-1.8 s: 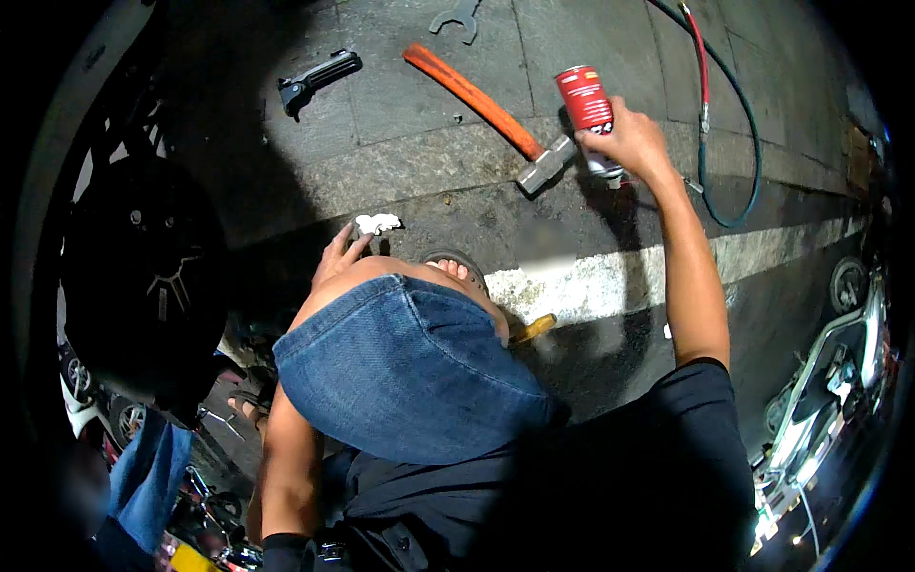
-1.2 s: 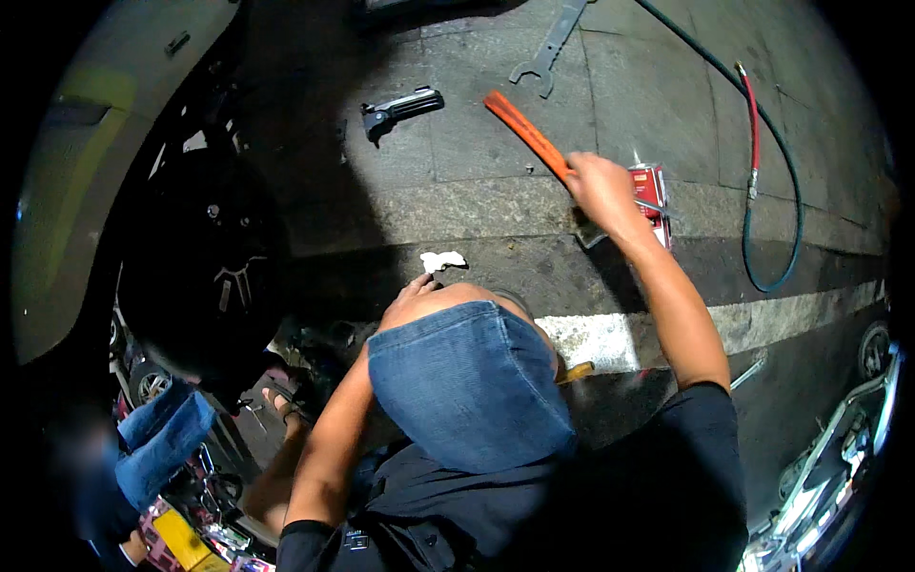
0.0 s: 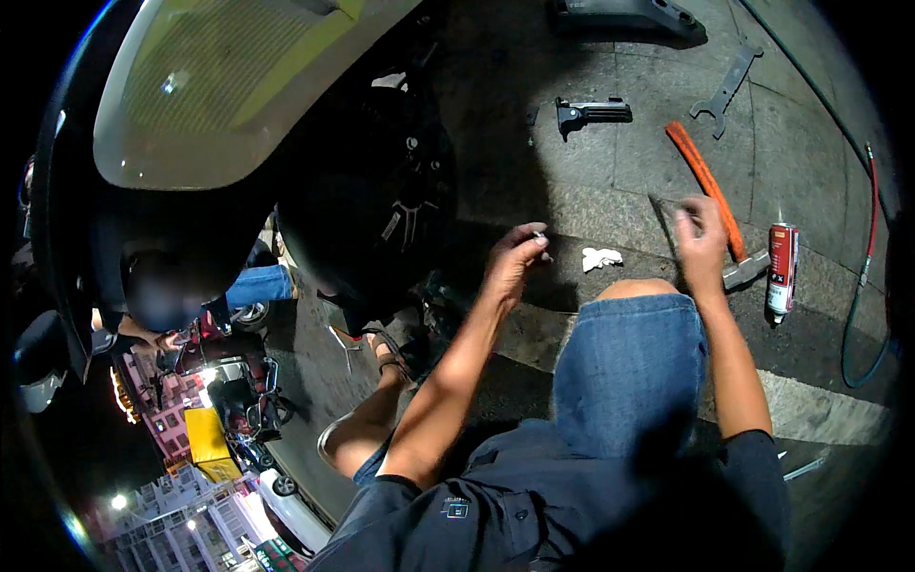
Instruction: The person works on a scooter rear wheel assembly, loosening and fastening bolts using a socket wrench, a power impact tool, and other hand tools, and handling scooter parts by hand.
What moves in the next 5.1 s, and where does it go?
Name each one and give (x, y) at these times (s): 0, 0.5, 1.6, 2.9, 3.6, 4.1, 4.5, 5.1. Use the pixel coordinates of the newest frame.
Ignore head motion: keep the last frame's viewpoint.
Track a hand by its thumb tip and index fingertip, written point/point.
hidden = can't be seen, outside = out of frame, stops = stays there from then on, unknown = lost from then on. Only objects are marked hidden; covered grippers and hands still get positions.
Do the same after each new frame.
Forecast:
metal socket wrench: (669, 229) (557, 200) (517, 169) (515, 153) (476, 134) (470, 108) (464, 100) (456, 94)
left hand: (543, 240)/(543, 227) (468, 188)/(476, 181) (432, 140)/(446, 135) (385, 120)/(383, 111) (383, 124)/(387, 108) (385, 123)/(388, 112) (403, 120)/(395, 111) (394, 114)/(397, 101)
right hand: (679, 215)/(683, 207) (600, 220)/(595, 202) (545, 199)/(541, 184) (541, 182)/(539, 171) (504, 154)/(502, 142) (503, 118)/(502, 109) (495, 96)/(504, 93) (487, 98)/(492, 87)

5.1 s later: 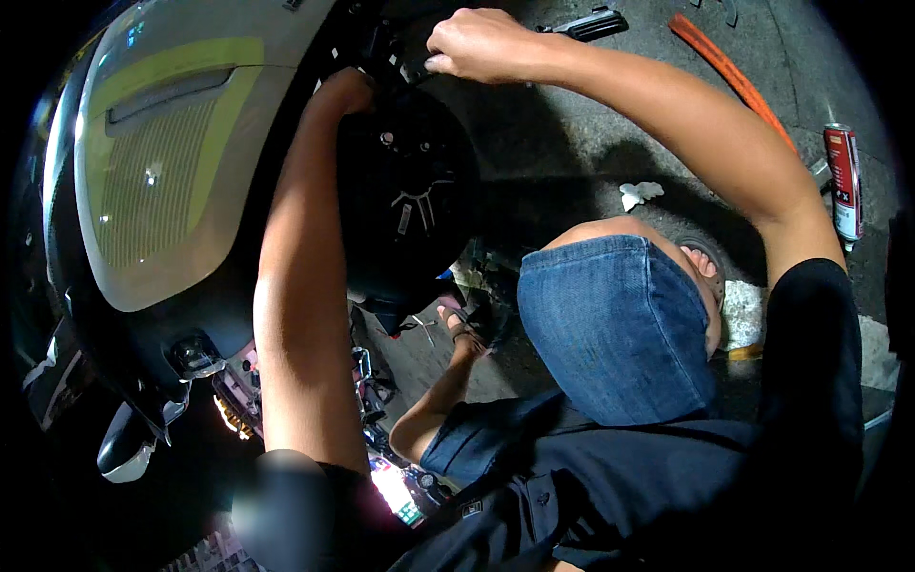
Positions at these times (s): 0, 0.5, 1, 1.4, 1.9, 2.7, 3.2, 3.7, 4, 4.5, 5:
metal socket wrench: (407, 76) (412, 80) (427, 82) (426, 85) (455, 71) (418, 72) (442, 64) (439, 65) (443, 62) (434, 71) (444, 73)
left hand: (372, 110)/(371, 95) (376, 111)/(372, 97) (360, 107)/(355, 101) (368, 104)/(364, 107) (376, 99)/(371, 99) (371, 85)/(369, 86) (390, 67)/(390, 67) (390, 71)/(390, 69) (393, 84)/(390, 82) stops
right hand: (440, 66)/(443, 51) (438, 66)/(450, 61) (452, 78)/(450, 64) (448, 76)/(457, 65) (474, 66)/(482, 57) (443, 51)/(469, 54) (460, 65)/(473, 42) (458, 59)/(462, 38) (457, 59)/(470, 46) (451, 64)/(461, 52) (452, 61)/(477, 56)

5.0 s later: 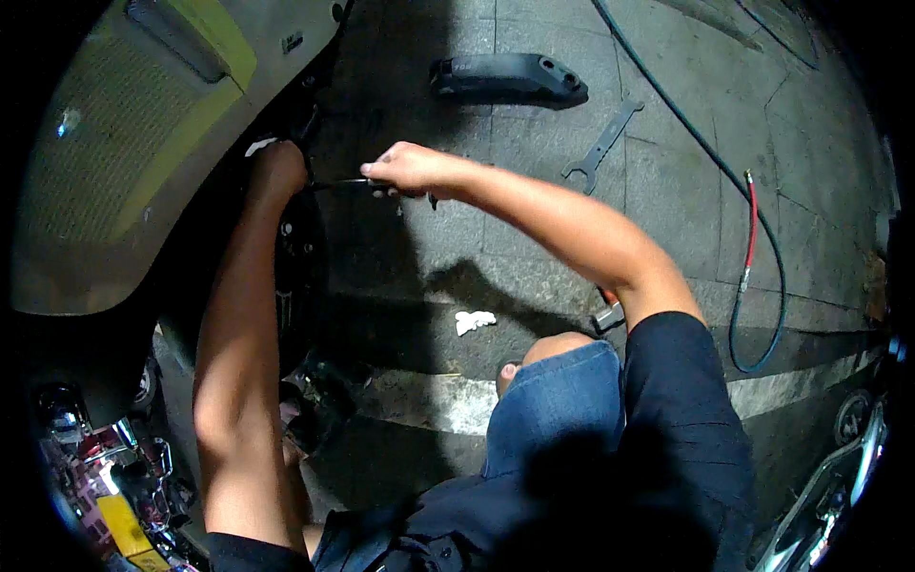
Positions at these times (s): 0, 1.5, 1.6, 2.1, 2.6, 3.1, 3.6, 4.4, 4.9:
metal socket wrench: (350, 183) hidden hidden (426, 275) (424, 324) (507, 264) (412, 345) (417, 382) (406, 377)
cordless impact wrench: (329, 387) (329, 387) (329, 387) (329, 387) (329, 387) (329, 387) (338, 388) (352, 389) (314, 437)
left hand: (291, 164)/(286, 165) (280, 146)/(265, 152) (286, 141)/(270, 149) (296, 158)/(282, 155) (274, 280)/(277, 274) (317, 235)/(321, 230) (298, 461)/(308, 431) (359, 414)/(342, 386) (318, 457)/(311, 432)
right hand: (365, 175)/(382, 177) (359, 161)/(373, 155) (361, 156)/(379, 156) (448, 295)/(455, 300) (455, 336)/(460, 330) (529, 278)/(540, 281) (414, 352)/(415, 336) (431, 392)/(425, 373) (409, 382)/(404, 368)

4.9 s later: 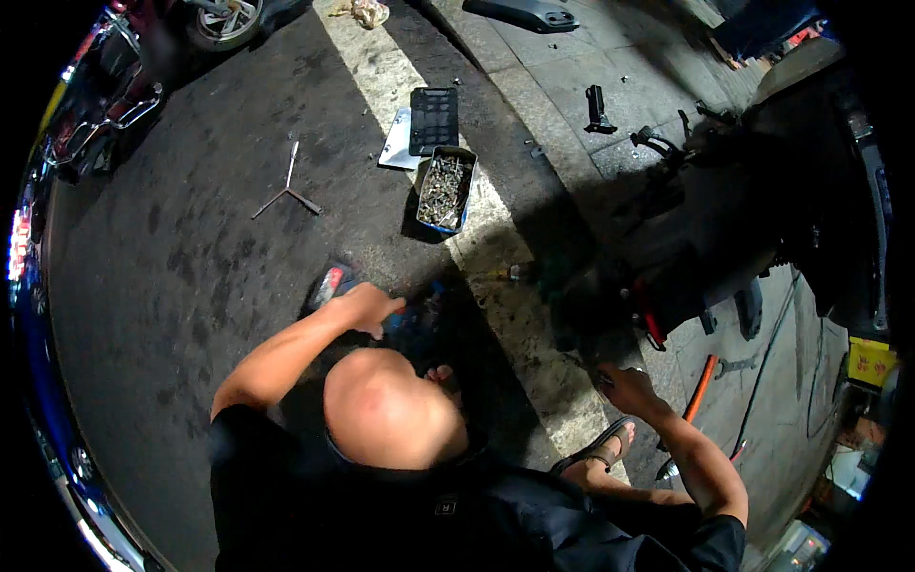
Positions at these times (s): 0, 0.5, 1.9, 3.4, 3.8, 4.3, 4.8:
metal socket wrench: (600, 376) hidden hidden (731, 354) (725, 350) (719, 311) (717, 315)
cordless impact wrench: (365, 303) (322, 293) stops
black ribbed plastic plate: (433, 120) (434, 119) (413, 126) stops
small dark metal bracket: hidden hidden (494, 139) (699, 291) (691, 288) (709, 292) (677, 247)
left hand: (375, 335)/(398, 307) (437, 109)/(433, 90) (496, 130)/(500, 127) (698, 286)/(703, 285) (688, 289)/(691, 286) (715, 289)/(709, 288) (700, 238)/(677, 221)
right hand: (604, 382)/(602, 368) (588, 382)/(586, 375) (584, 389)/(586, 386) (729, 375)/(722, 361) (721, 368)/(718, 358) (711, 340)/(708, 326) (710, 342)/(707, 331)

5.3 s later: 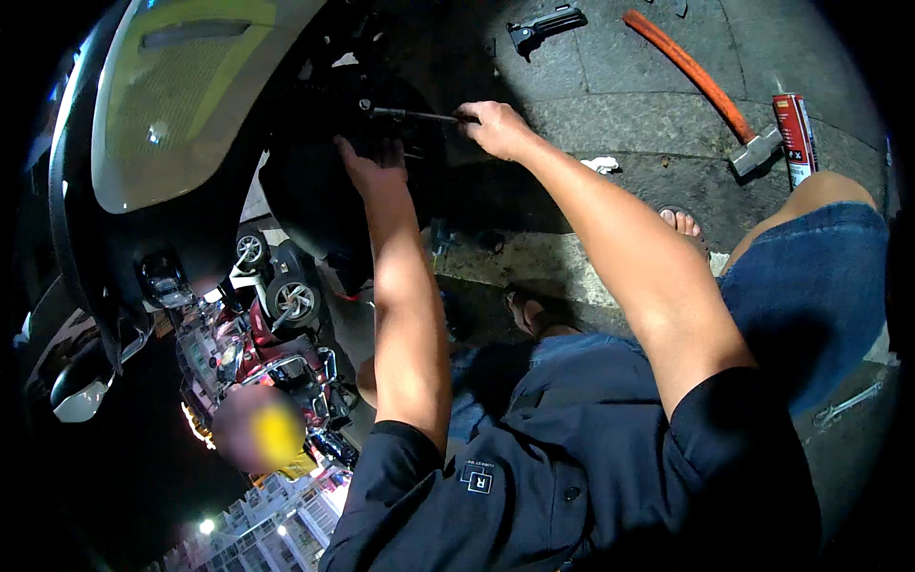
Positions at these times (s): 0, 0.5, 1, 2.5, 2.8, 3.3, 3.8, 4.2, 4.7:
metal socket wrench: (422, 116) (428, 123) (430, 134) (398, 124) (413, 116) (427, 104) (409, 109) (491, 72) hidden
left hand: (336, 141)/(362, 134) (345, 127)/(361, 116) (345, 135)/(356, 124) (352, 129)/(362, 123) (364, 121)/(377, 118) (384, 112)/(404, 115) (372, 126)/(391, 120) (378, 122)/(394, 114) (386, 111)/(402, 107)
right hand: (463, 127)/(460, 113) (473, 133)/(465, 118) (472, 140)/(463, 128) (429, 118)/(434, 117) (431, 108)/(441, 101) (439, 88)/(450, 80) (409, 110)/(423, 93) (421, 101)/(428, 95) (412, 102)/(420, 92)

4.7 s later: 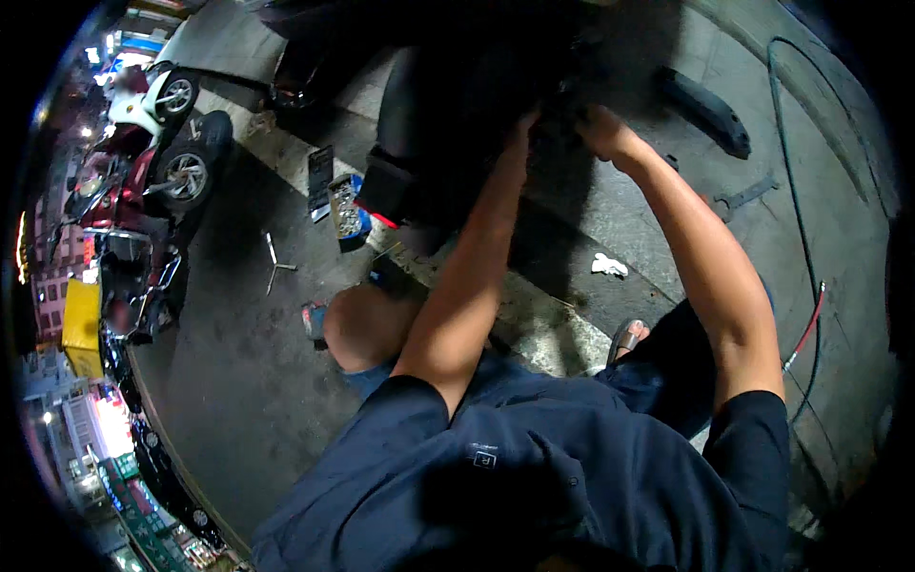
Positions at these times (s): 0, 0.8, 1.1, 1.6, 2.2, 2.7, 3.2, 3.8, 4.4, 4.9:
metal socket wrench: hidden hidden (626, 164) (639, 164) (573, 116) (601, 138) (608, 136) (602, 137) (604, 132) (607, 131)
left hand: (533, 97)/(526, 103) (545, 109)/(525, 112) (528, 111)/(505, 115) (534, 110)/(516, 112) (533, 115)/(524, 115) (559, 119)/(559, 115) (565, 111)/(564, 105) (554, 108)/(552, 100) stops
right hand: (571, 118)/(574, 117) (573, 117)/(580, 117) (559, 118)/(571, 137) (566, 115)/(563, 101) (561, 106)/(558, 118) (619, 159)/(625, 145) (631, 145)/(639, 161) (626, 150)/(637, 148) (623, 139)/(634, 139) (629, 145)/(640, 140)

